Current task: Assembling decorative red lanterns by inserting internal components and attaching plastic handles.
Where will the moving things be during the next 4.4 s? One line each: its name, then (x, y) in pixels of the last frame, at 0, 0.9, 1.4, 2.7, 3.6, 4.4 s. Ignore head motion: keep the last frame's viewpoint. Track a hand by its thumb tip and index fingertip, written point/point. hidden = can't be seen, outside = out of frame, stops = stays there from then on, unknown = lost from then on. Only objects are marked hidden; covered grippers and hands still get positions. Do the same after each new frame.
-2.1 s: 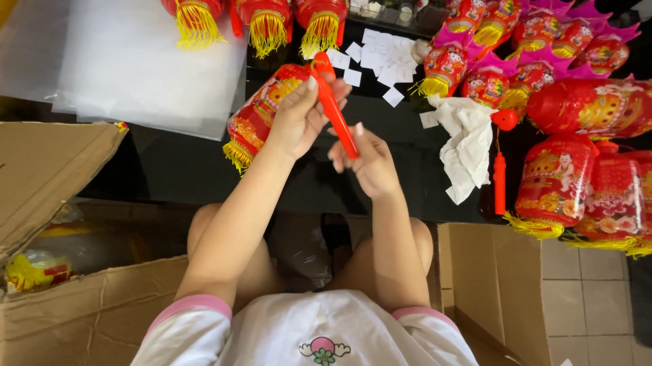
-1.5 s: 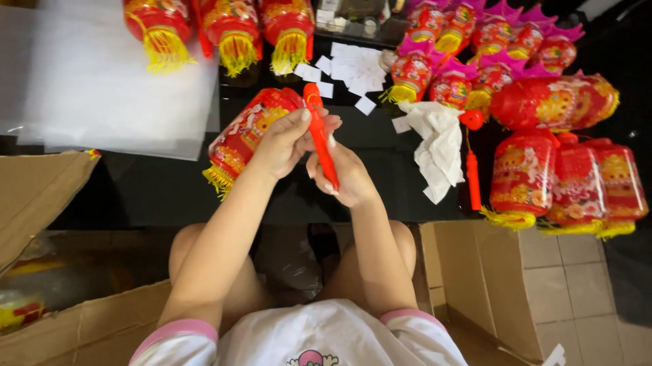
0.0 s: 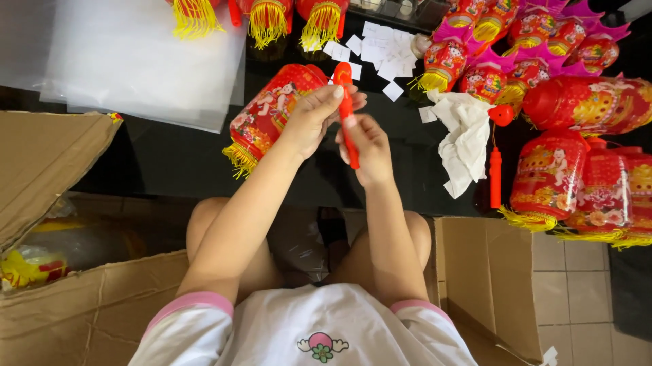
red plastic lantern handle: (347, 117) (327, 87) (325, 85) (340, 92) (335, 104) (338, 92)
left hand: (342, 87)/(353, 83) (324, 71)/(331, 79) (326, 73)/(331, 76) (330, 75)/(327, 81) (335, 80)/(332, 70) (336, 82)/(338, 79)
right hand: (348, 119)/(340, 121) (401, 109)/(412, 98) (421, 112)/(438, 87) (339, 102)/(344, 90) (348, 103)/(333, 115) (339, 107)/(344, 98)

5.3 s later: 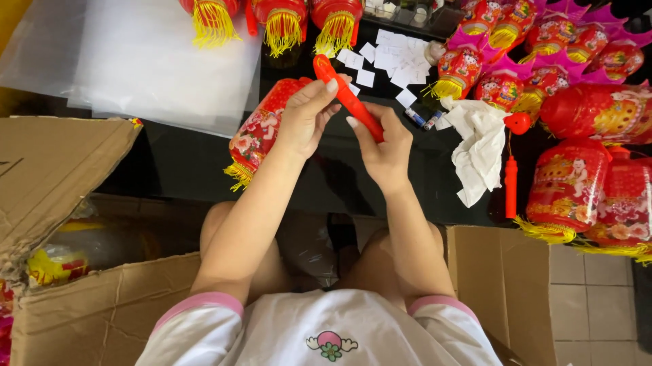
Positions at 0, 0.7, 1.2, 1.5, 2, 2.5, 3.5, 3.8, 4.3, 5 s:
red lantern with yellow tassel: (265, 126) (265, 126) (265, 126) (265, 126) (265, 126) (279, 138) (296, 78) (313, 80) (311, 78) (312, 74)
red plastic lantern handle: (348, 99) (346, 99) (343, 95) (337, 94) (337, 95) (375, 90) (345, 80) (348, 67) (358, 75) (355, 72)
left hand: (338, 82)/(341, 78) (340, 83)/(343, 79) (337, 77)/(341, 72) (334, 74)/(339, 69) (337, 76)/(340, 77) (316, 140)/(281, 77) (314, 96)/(271, 72) (326, 80)/(286, 66) (339, 98)/(275, 58) (338, 95)/(285, 58)
right hand: (357, 116)/(360, 113) (363, 115)/(363, 104) (356, 114)/(359, 102) (362, 115)/(352, 108) (365, 115)/(357, 112) (396, 96)/(379, 101) (347, 102)/(356, 84) (343, 92)/(344, 74) (344, 88)/(346, 75) (337, 93)/(341, 77)

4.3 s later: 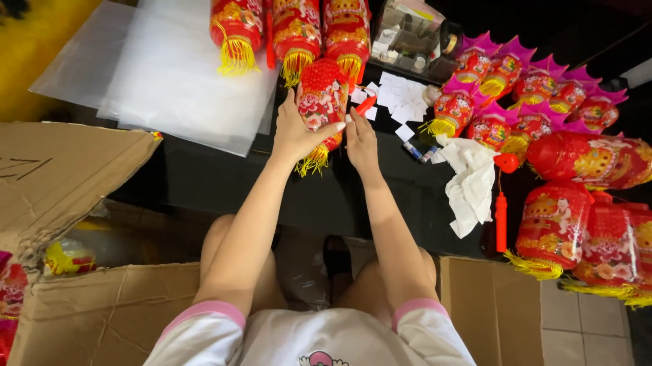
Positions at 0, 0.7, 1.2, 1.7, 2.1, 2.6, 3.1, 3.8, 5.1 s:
red lantern with yellow tassel: (591, 160) (591, 160) (591, 160) (591, 160) (591, 160) (591, 160) (589, 154) (618, 164) (383, 97)
crumpled white cloth: (470, 183) (470, 183) (470, 183) (470, 183) (470, 183) (470, 183) (470, 183) (470, 183) (456, 148)
left hand: (345, 125)/(291, 88) (344, 122)/(299, 89) (344, 124)/(294, 90) (305, 121)/(255, 85) (299, 152)/(258, 116) (301, 148)/(263, 113) (302, 146)/(264, 109) (401, 230)/(411, 128) (359, 135)/(377, 110)
right hand: (350, 118)/(352, 108) (343, 123)/(347, 110) (344, 132)/(348, 110) (439, 150)/(464, 140) (461, 194)/(503, 186) (610, 129)/outside (593, 128)/outside (507, 164)/outside (455, 183)/(490, 162)

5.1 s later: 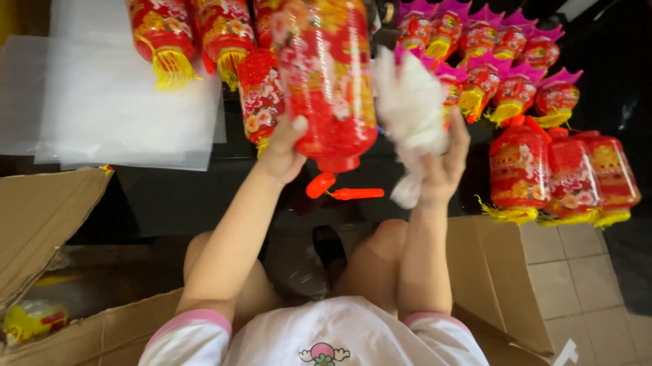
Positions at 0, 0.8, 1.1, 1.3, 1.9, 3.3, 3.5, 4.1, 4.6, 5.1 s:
red lantern with yellow tassel: (324, 76) (349, 111) (315, 90) (354, 140) (351, 135) (367, 113) (363, 105) (360, 119) (351, 128) (352, 106)
red plastic lantern handle: (359, 193) (359, 193) (359, 193) (362, 194) (370, 195) (351, 206) (364, 191) (347, 213) (359, 209) (362, 190)
crumpled white cloth: (412, 112) (415, 26) (374, 71) (408, 49) (387, 64) (436, 66) (433, 64) (432, 71) (407, 69) (414, 60)
left hand: (309, 119)/(323, 91) (348, 168)/(335, 90) (286, 143)/(314, 131) (313, 178)/(348, 152) (363, 184)/(337, 92) (322, 130)/(336, 84) (352, 154)/(339, 84) (322, 133)/(329, 84) (337, 174)/(334, 100) (361, 163)/(336, 88)
right hand: (418, 146)/(446, 118) (405, 94)/(406, 56) (364, 151)/(366, 118) (423, 129)/(425, 92) (383, 119)/(388, 104) (418, 126)/(437, 98) (412, 117)/(427, 89) (415, 131)/(440, 104) (391, 128)/(399, 97) (398, 119)/(410, 85)

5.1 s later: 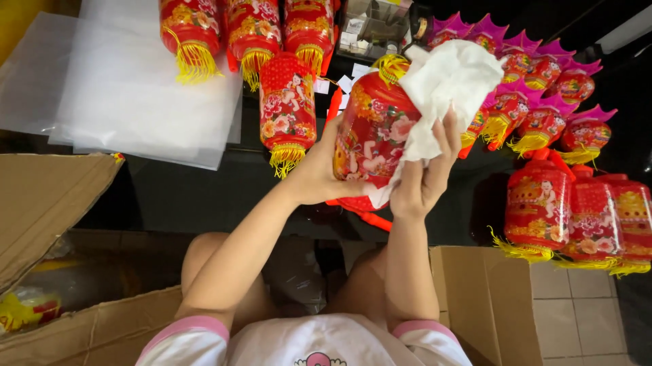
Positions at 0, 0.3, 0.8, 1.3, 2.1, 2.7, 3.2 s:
red lantern with yellow tassel: (377, 134) (380, 156) (359, 133) (395, 140) (374, 122) (381, 127) (352, 94)
red plastic lantern handle: (375, 220) (371, 237) (360, 224) (375, 225) (366, 220) (406, 233) (406, 220)
crumpled white cloth: (446, 89) (446, 86) (438, 95) (466, 92) (403, 160) (430, 128) (394, 141)
left hand: (377, 190)/(360, 108) (363, 200)/(374, 131) (327, 135)/(357, 132) (363, 171)/(366, 120) (359, 157)/(364, 117) (362, 196)/(352, 124) (351, 175)/(328, 90)
right hand: (421, 149)/(440, 118) (448, 142)/(459, 115) (402, 153)/(428, 121) (442, 146)/(470, 127) (418, 125)/(398, 105) (418, 140)/(434, 112) (403, 137)/(383, 133)

